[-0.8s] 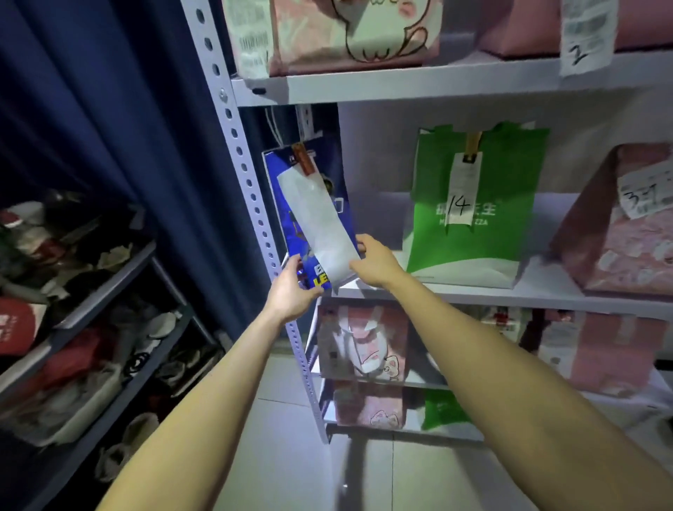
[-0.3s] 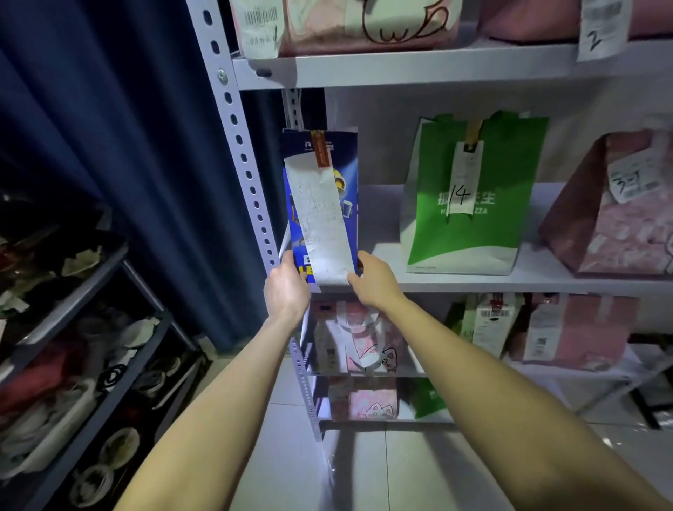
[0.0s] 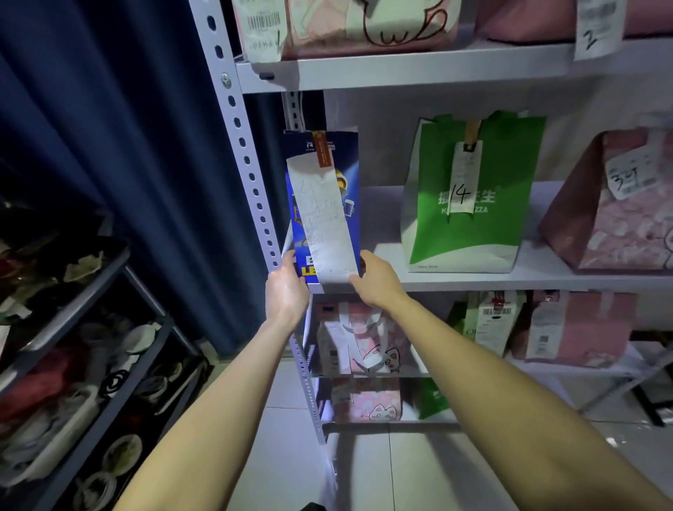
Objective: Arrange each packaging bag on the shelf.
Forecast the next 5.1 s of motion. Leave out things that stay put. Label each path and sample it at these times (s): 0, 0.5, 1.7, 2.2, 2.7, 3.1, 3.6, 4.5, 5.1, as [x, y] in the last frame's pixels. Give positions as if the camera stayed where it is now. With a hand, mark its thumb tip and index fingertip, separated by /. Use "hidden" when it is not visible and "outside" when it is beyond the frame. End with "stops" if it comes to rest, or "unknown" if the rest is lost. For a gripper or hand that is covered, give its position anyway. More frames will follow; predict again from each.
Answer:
blue paper bag with long white receipt: [324, 208] [322, 208] [313, 218] stops
left hand: [299, 278]/[295, 255] [310, 285]/[308, 266] [367, 264]/[371, 258] [425, 281]/[410, 247] [429, 291]/[417, 252] [458, 292]/[454, 274] [572, 279]/[554, 246] [618, 270]/[584, 252] [580, 277]/[566, 251]
right hand: [355, 276]/[354, 263] [364, 278]/[359, 261] [435, 274]/[426, 268] [483, 276]/[499, 249] [502, 279]/[510, 259] [543, 306]/[548, 287] outside outside outside

